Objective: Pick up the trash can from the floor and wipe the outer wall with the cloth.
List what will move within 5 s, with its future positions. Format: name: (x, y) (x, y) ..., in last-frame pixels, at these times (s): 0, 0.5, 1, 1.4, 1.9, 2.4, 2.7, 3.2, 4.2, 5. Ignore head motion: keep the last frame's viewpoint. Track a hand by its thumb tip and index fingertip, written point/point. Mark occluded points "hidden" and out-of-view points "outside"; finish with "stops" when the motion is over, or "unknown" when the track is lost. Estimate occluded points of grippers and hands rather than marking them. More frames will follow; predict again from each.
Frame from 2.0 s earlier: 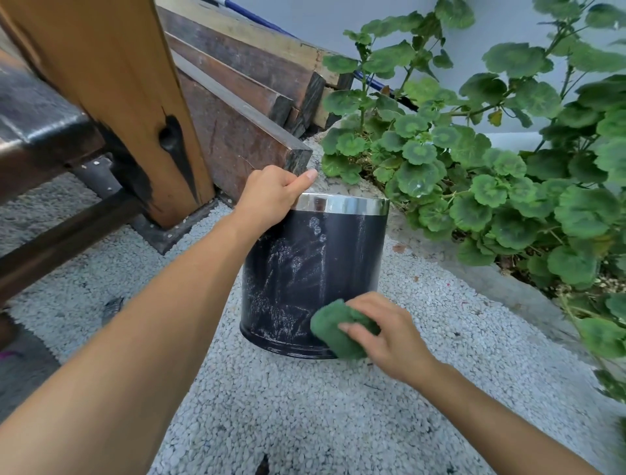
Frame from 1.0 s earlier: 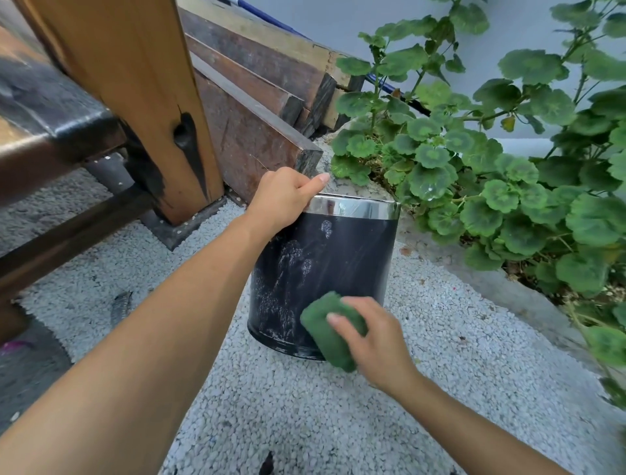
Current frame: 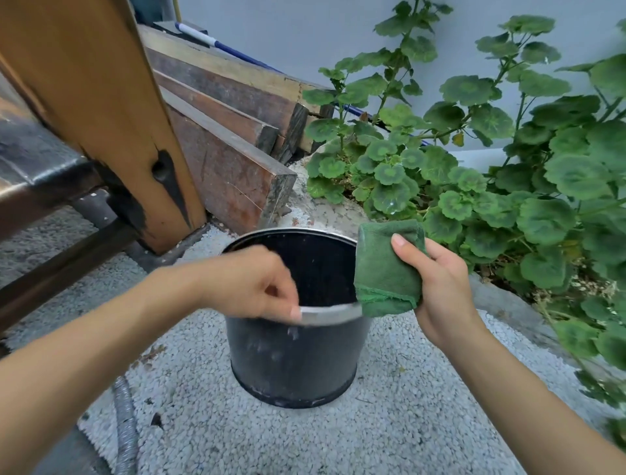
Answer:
black trash can with silver rim: (295, 315) (301, 338) (301, 338) (301, 338) (303, 329) (301, 296) (298, 281) (296, 275) (293, 280) (293, 284)
green cloth: (387, 267) (367, 255) (339, 271) (363, 269) (387, 258) (386, 243) (344, 229) (323, 273) (302, 295) (293, 264)
left hand: (299, 312)/(290, 314) (381, 257)/(373, 218) (343, 284)/(351, 255) (374, 237)/(355, 221) (303, 373)/(291, 372) (293, 236)/(298, 242) (289, 205)/(296, 202) (288, 198)/(295, 194) (265, 202)/(274, 211) (264, 204)/(272, 208)
right hand: (395, 240)/(386, 235) (379, 229)/(377, 231) (360, 285)/(347, 226) (353, 273)/(343, 264) (393, 245)/(372, 253) (387, 235)/(382, 221) (342, 226)/(341, 212) (323, 277)/(327, 274) (306, 301)/(307, 295) (296, 266)/(304, 263)

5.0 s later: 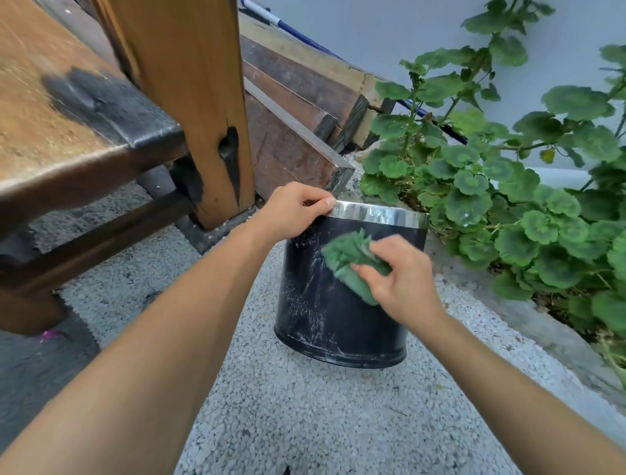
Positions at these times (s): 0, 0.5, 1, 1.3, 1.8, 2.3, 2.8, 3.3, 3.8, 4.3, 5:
black trash can with silver rim: (349, 284) (349, 282) (346, 280) (345, 284) (343, 287) (342, 294) (362, 328) (384, 340) (383, 306) (383, 300) (396, 317)
green cloth: (354, 263) (345, 291) (312, 313) (313, 314) (299, 278) (321, 315) (357, 387) (475, 327) (434, 250) (417, 360) (459, 252)
left hand: (331, 197)/(336, 202) (330, 198)/(334, 207) (316, 201)/(322, 212) (317, 203)/(319, 215) (316, 204)/(321, 212) (318, 222)/(324, 226) (296, 309)/(281, 296) (366, 303)/(347, 310) (394, 213)/(377, 228) (405, 204)/(394, 220) (403, 218)/(393, 238)
right hand: (357, 266)/(366, 264) (353, 299)/(355, 292) (323, 323)/(322, 313) (320, 318)/(323, 314) (312, 285)/(316, 276) (324, 320)/(329, 309) (377, 390)/(377, 384) (480, 326)/(464, 314) (435, 248)/(432, 244) (423, 361)/(418, 357) (458, 245)/(453, 226)

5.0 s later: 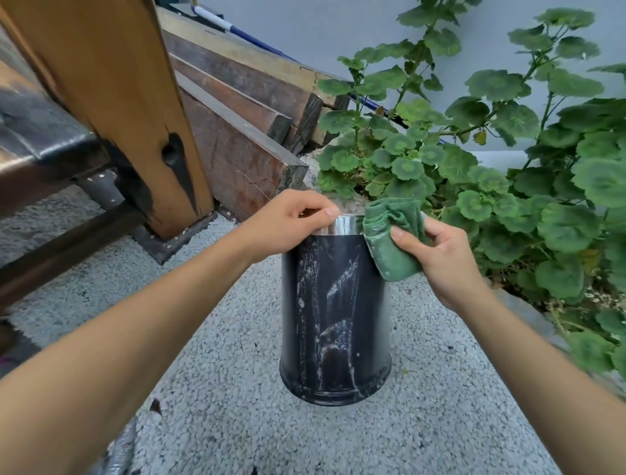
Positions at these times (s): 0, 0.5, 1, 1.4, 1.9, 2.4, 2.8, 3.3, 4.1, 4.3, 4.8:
black trash can with silver rim: (335, 307) (330, 302) (326, 328) (327, 338) (330, 304) (329, 286) (329, 296) (327, 289) (324, 294) (327, 280) (330, 278)
green cloth: (394, 238) (302, 375) (369, 290) (401, 320) (402, 253) (328, 357) (399, 202) (334, 307) (326, 262) (307, 361) (287, 359)
left hand: (336, 210)/(329, 230) (336, 211)/(321, 231) (341, 243)/(336, 260) (320, 281)/(291, 283) (333, 208)/(314, 226) (342, 189)/(322, 207) (322, 193)/(312, 216) (323, 188)/(310, 208) (321, 186)/(308, 214) (315, 180)/(302, 203) (359, 194)/(347, 195)
right hand: (393, 232)/(388, 213) (320, 373)/(314, 367) (362, 290)/(356, 277) (393, 317)/(392, 311) (399, 250)/(394, 237) (341, 359)/(337, 352) (399, 197)/(397, 185) (344, 313)/(344, 311) (326, 262)/(335, 259) (315, 365)/(307, 355) (276, 357)/(292, 352)

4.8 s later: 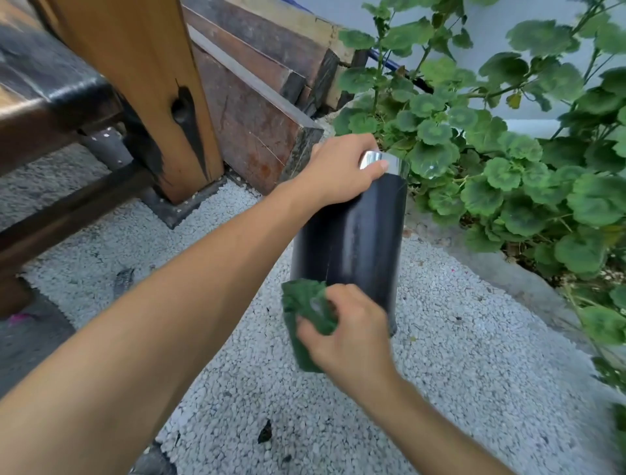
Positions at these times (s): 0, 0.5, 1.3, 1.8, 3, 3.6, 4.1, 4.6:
black trash can with silver rim: (349, 245) (363, 245) (373, 259) (376, 286) (295, 265) (289, 265) (300, 276) (311, 282)
green cloth: (308, 321) (349, 339) (417, 320) (407, 310) (304, 345) (368, 283) (384, 273) (413, 312)
left hand: (385, 157)/(371, 159) (390, 156)/(373, 162) (388, 172)/(367, 180) (392, 212)/(357, 221) (286, 180)/(267, 192) (273, 180)/(252, 193) (284, 189)/(258, 204) (356, 187)/(326, 189)
right hand: (297, 319)/(313, 315) (353, 341)/(366, 331) (416, 317)/(417, 326) (407, 304)/(414, 304) (293, 346)/(306, 331) (369, 276)/(375, 288) (390, 266)/(399, 268) (418, 296)/(424, 298)

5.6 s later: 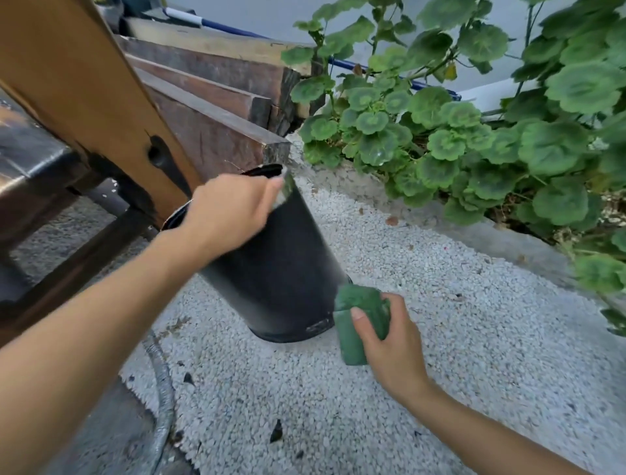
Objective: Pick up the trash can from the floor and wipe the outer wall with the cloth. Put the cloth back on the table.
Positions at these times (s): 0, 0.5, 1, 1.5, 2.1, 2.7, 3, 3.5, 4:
black trash can with silver rim: (266, 260) (249, 238) (246, 229) (258, 250) (280, 276) (267, 246) stops
green cloth: (360, 321) (288, 303) (331, 259) (334, 259) (374, 223) outside hidden hidden hidden
left hand: (281, 177)/(256, 203) (238, 147)/(215, 181) (210, 140)/(188, 182) (216, 159)/(195, 198) (348, 327)/(339, 321) outside unknown
right hand: (354, 309)/(365, 302) (283, 307)/(298, 288) (326, 247)/(336, 249) (333, 248)/(349, 247) (378, 203)/(366, 210) outside unknown

